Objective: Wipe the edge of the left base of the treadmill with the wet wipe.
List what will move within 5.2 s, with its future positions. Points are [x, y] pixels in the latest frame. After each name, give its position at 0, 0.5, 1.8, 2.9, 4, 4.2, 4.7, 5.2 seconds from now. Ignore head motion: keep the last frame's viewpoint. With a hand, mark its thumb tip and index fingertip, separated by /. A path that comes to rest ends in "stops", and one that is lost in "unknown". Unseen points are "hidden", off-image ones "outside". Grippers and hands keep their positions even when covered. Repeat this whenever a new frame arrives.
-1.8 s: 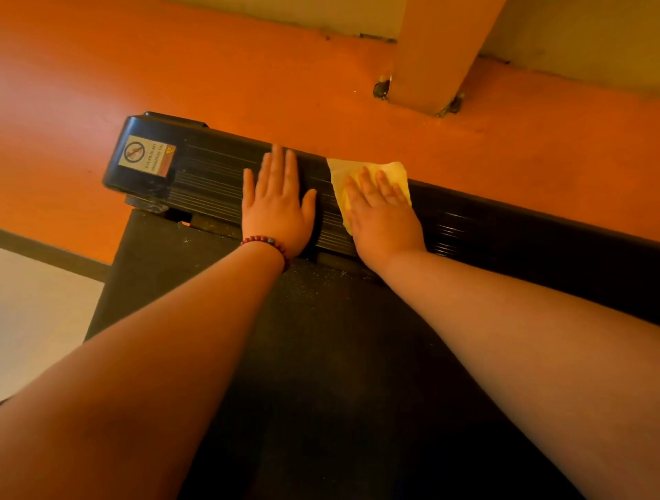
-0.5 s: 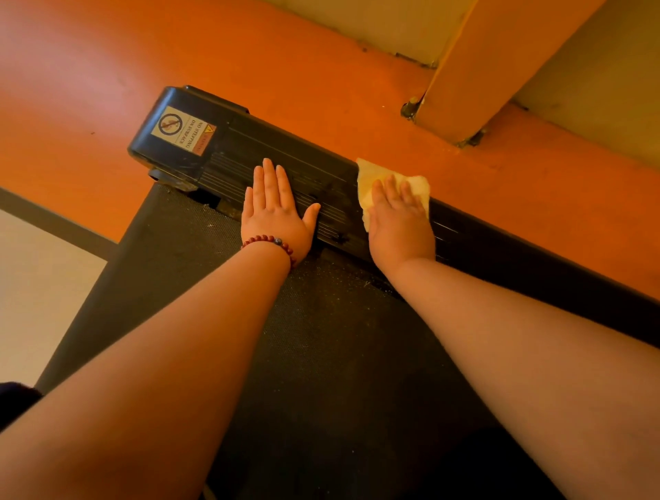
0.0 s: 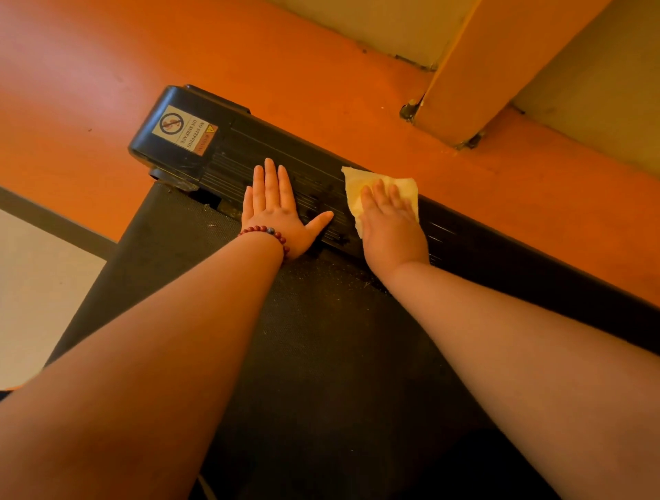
pale yellow wet wipe: [379, 195] [371, 224] [341, 219] [337, 173] [316, 172] [322, 212] [328, 219] [313, 211]
left hand: [331, 212]/[280, 165] [318, 209]/[281, 166] [291, 208]/[269, 164] [275, 203]/[269, 160] [267, 204]/[257, 158] [266, 204]/[257, 159] [264, 203]/[258, 158] [257, 195]/[249, 152]
right hand: [366, 213]/[367, 181] [358, 242]/[358, 210] [335, 237]/[332, 205] [329, 189]/[330, 161] [308, 188]/[307, 161] [317, 229]/[314, 200] [320, 243]/[324, 224] [305, 231]/[309, 214]

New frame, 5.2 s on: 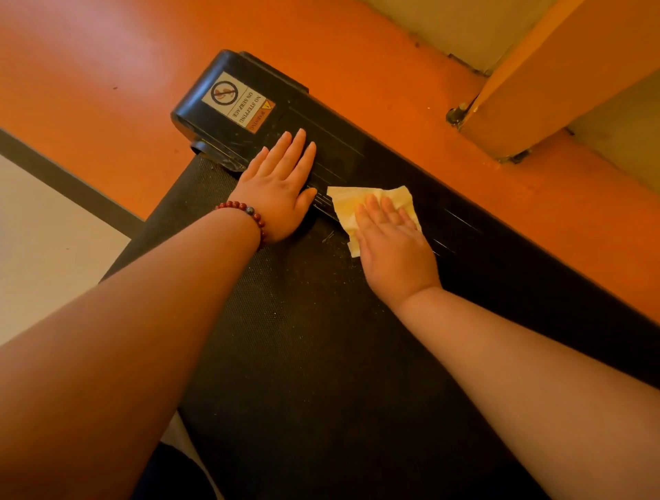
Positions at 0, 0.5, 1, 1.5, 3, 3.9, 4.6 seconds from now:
pale yellow wet wipe: [370, 211] [368, 180] [334, 139] [319, 129] [313, 147] [316, 171] [294, 143]
left hand: [313, 186]/[311, 137] [312, 186]/[312, 137] [296, 172]/[265, 119] [296, 170]/[264, 119] [246, 131]/[251, 86] stops
right hand: [360, 233]/[363, 214] [360, 195]/[358, 166] [325, 163]/[314, 124] [310, 154]/[301, 115] [289, 164]/[287, 119] [295, 190]/[283, 146] [267, 163]/[258, 120]

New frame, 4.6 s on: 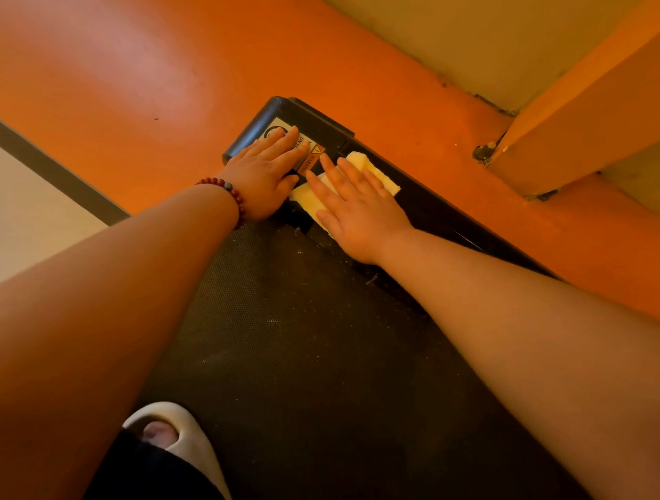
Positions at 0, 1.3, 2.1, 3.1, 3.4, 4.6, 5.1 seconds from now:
pale yellow wet wipe: [344, 189] [378, 172] [384, 176] [393, 182] [435, 213] [464, 230] [462, 230]
left hand: [295, 172]/[304, 136] [356, 173]/[341, 132] [384, 188]/[364, 139] [398, 197]/[368, 152] [413, 203]/[368, 152] [468, 268]/[419, 192] [468, 269]/[420, 193]
right hand: [319, 207]/[311, 166] [382, 168]/[376, 140] [379, 172]/[371, 138] [392, 185]/[383, 147] [436, 218]/[428, 175] [463, 235]/[457, 190] [462, 235]/[458, 191]

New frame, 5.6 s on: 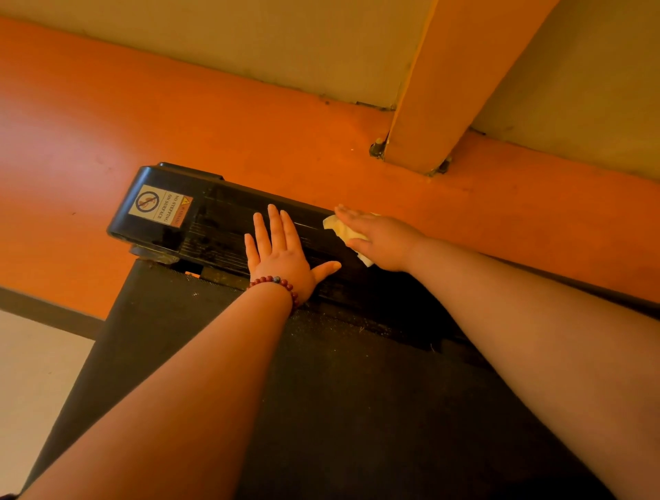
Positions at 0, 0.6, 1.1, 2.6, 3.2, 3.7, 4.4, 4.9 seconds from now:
pale yellow wet wipe: [349, 235] [378, 243] [378, 242] [424, 250] [437, 254] [437, 252] [450, 254] [475, 264]
left hand: [339, 260]/[282, 210] [375, 280]/[311, 220] [374, 279]/[312, 220] [405, 293]/[342, 229] [427, 305]/[356, 232] [429, 301]/[357, 232] stops
right hand: [347, 240]/[335, 202] [373, 248]/[369, 215] [373, 248]/[370, 215] [407, 256]/[407, 222] [423, 262]/[419, 226] [423, 258]/[418, 223] [435, 264]/[429, 228] [454, 269]/[454, 235]

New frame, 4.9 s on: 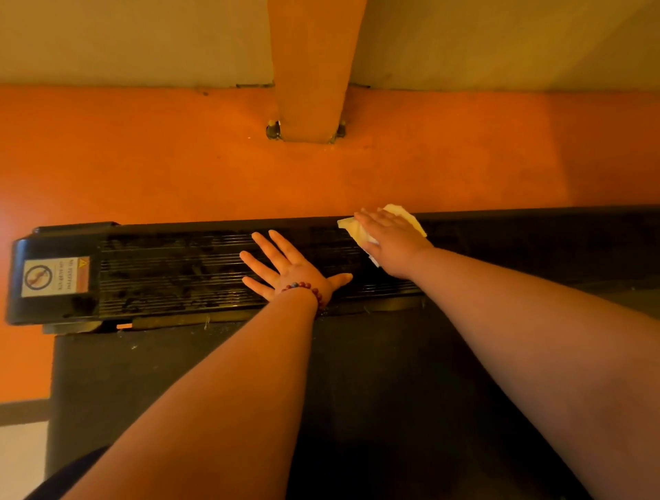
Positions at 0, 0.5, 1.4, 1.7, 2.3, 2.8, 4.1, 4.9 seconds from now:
pale yellow wet wipe: [377, 229] [409, 228] [473, 225] [454, 227] [477, 226] [479, 225] [499, 225] [513, 222]
left hand: [352, 274]/[269, 233] [378, 268]/[302, 227] [434, 261]/[352, 225] [434, 260]/[354, 225] [434, 259]/[353, 225] [452, 257]/[391, 217] [485, 260]/[424, 213] [518, 259]/[461, 209]
right hand: [362, 239]/[355, 208] [389, 235]/[382, 207] [456, 231]/[447, 205] [443, 236]/[431, 208] [463, 234]/[450, 208] [466, 232]/[455, 206] [491, 225]/[478, 206] [501, 222]/[488, 201]

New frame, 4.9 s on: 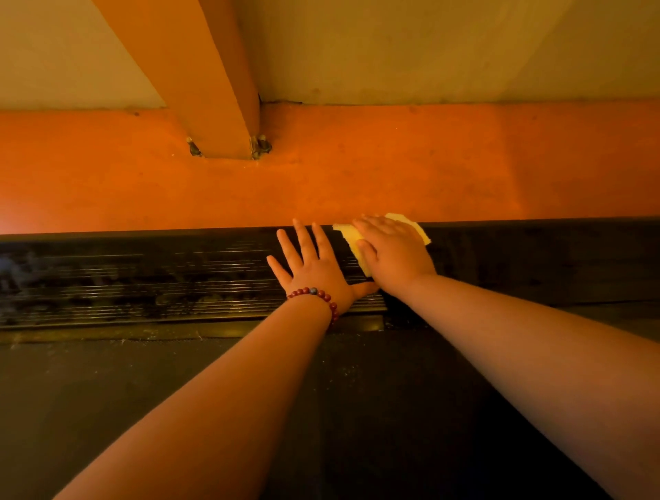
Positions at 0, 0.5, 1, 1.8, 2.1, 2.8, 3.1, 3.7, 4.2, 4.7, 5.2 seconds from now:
pale yellow wet wipe: [378, 237] [418, 231] [401, 237] [431, 235] [449, 236] [433, 238] [483, 235] [467, 236] [494, 234] [524, 234] [548, 232]
left hand: [378, 281]/[312, 221] [377, 284]/[323, 220] [392, 289]/[349, 223] [389, 288]/[351, 220] [389, 289]/[350, 220] [417, 284]/[381, 216] [418, 284]/[381, 217] [461, 281]/[420, 212] [459, 277]/[425, 212] [471, 279]/[436, 211] [497, 280]/[460, 210]
right hand: [360, 237]/[354, 213] [394, 229]/[394, 211] [386, 234]/[381, 214] [402, 234]/[407, 214] [421, 232]/[426, 214] [409, 242]/[410, 218] [456, 231]/[463, 212] [442, 240]/[438, 218] [473, 233]/[468, 213] [497, 231]/[494, 213] [520, 226]/[518, 212]

